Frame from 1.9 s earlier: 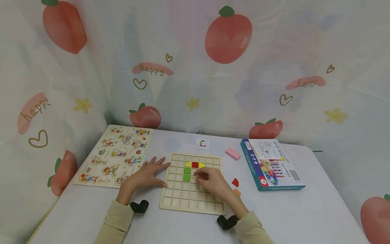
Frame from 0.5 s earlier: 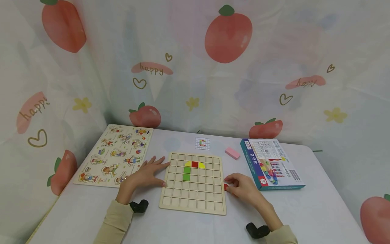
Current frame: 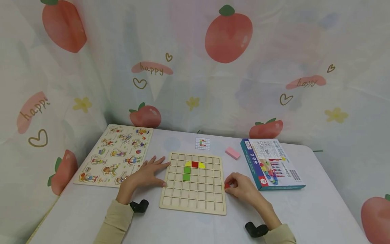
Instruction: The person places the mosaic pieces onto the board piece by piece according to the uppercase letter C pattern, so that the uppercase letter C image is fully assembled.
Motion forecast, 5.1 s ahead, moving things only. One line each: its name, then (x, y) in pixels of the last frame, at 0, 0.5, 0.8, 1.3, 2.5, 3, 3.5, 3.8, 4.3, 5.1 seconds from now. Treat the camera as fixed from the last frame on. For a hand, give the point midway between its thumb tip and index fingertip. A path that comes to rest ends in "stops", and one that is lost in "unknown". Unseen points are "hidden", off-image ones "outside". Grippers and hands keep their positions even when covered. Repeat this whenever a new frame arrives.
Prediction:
red quarter-circle mosaic piece: (227, 186) (226, 184) (222, 178) (211, 178) (188, 184) stops
right hand: (232, 186) (230, 182) (225, 178) (215, 176) (193, 180) (193, 182) (193, 184) (193, 183) (209, 178) (236, 184)

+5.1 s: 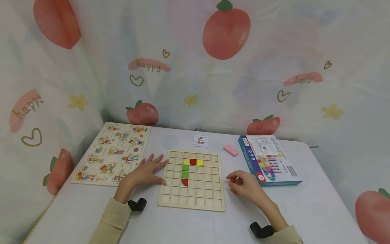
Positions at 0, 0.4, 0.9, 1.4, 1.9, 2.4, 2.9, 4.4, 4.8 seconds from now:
orange square mosaic piece: hidden (234, 189) (232, 189) (229, 188) (216, 184) (203, 181) (194, 182) stops
right hand: (234, 181) (240, 186) (237, 189) (233, 183) (223, 181) (210, 180) (201, 181) (215, 178) (229, 175)

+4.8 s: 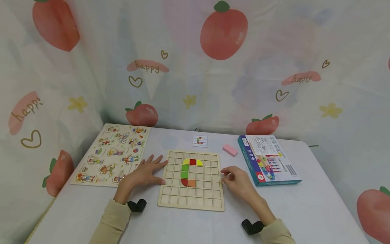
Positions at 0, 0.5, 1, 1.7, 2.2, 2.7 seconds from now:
red quarter-circle mosaic piece: hidden (233, 177) (230, 176) (228, 178) (223, 178) hidden
right hand: (228, 175) (238, 176) (237, 177) (234, 175) (229, 175) unknown

